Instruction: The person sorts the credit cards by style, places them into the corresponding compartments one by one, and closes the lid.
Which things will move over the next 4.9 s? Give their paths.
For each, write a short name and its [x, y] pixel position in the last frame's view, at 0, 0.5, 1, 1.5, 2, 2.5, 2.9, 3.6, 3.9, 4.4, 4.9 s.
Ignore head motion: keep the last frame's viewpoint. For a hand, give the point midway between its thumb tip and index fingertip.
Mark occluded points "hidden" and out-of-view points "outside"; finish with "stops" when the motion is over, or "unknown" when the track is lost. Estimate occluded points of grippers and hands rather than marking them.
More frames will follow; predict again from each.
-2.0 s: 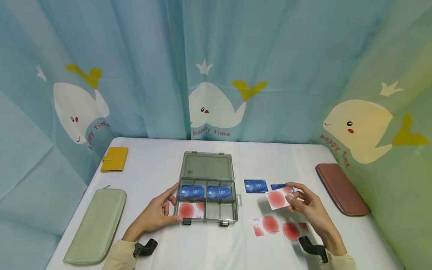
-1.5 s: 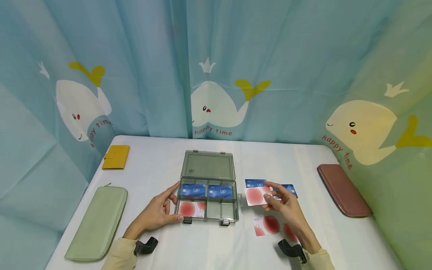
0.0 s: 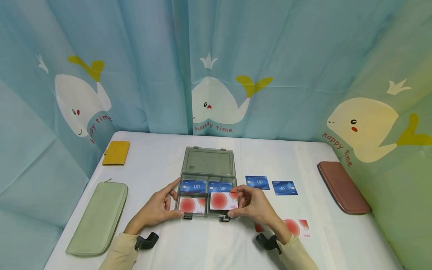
right hand: [238, 204] [236, 207] [233, 209] [233, 210] [233, 209] [247, 195] [273, 184] [275, 184] [274, 185] stops

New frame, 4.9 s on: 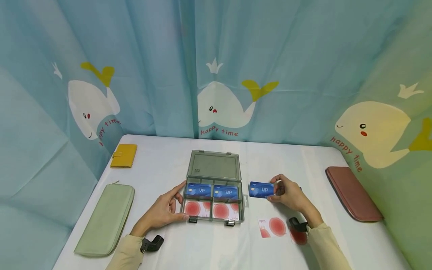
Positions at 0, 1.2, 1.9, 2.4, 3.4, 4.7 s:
blue VIP card: [262, 190] [265, 187] [254, 179] [240, 177] [210, 179] [198, 186]
right hand: [278, 191] [282, 182] [270, 181] [258, 178] [226, 179] [213, 186]

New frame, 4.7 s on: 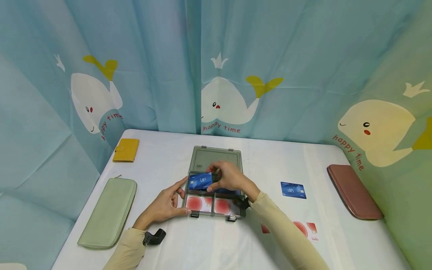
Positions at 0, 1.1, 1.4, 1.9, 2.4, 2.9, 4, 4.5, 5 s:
blue VIP card: [294, 191] [294, 191] [294, 191] [294, 191] [294, 189] [295, 190] [295, 191] [294, 189] [279, 180]
right hand: [215, 182] [237, 174] [264, 173] [304, 182] [309, 191] [309, 193] [310, 196] [310, 193] [296, 183]

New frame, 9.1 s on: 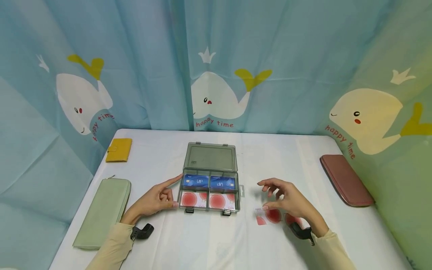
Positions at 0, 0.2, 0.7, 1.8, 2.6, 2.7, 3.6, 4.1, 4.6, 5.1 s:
red and white card: [268, 216] [268, 216] [268, 216] [268, 216] [255, 194] [252, 193] [221, 188] [206, 189] [197, 192] [194, 196]
right hand: [269, 196] [277, 206] [282, 216] [282, 213] [271, 193] [267, 194] [237, 190] [222, 191] [212, 193] [207, 196]

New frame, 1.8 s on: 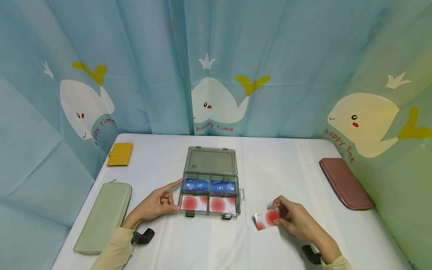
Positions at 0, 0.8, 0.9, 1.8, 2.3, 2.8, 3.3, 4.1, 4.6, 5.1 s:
red and white card: [268, 219] [255, 197] [252, 196] [221, 191] [206, 192] [197, 195] [195, 199] [192, 201] [195, 203] [195, 203]
right hand: [282, 216] [271, 196] [267, 197] [237, 193] [222, 194] [213, 197] [208, 200] [204, 203] [217, 198] [271, 195]

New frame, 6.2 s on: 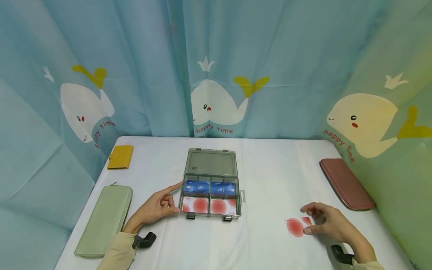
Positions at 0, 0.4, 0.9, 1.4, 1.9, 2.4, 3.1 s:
red and white card: [299, 227] [299, 227] [300, 228] [299, 226] [287, 220] [273, 216] [252, 204]
right hand: [311, 221] [311, 226] [317, 229] [314, 226] [300, 216] [290, 214] [270, 203]

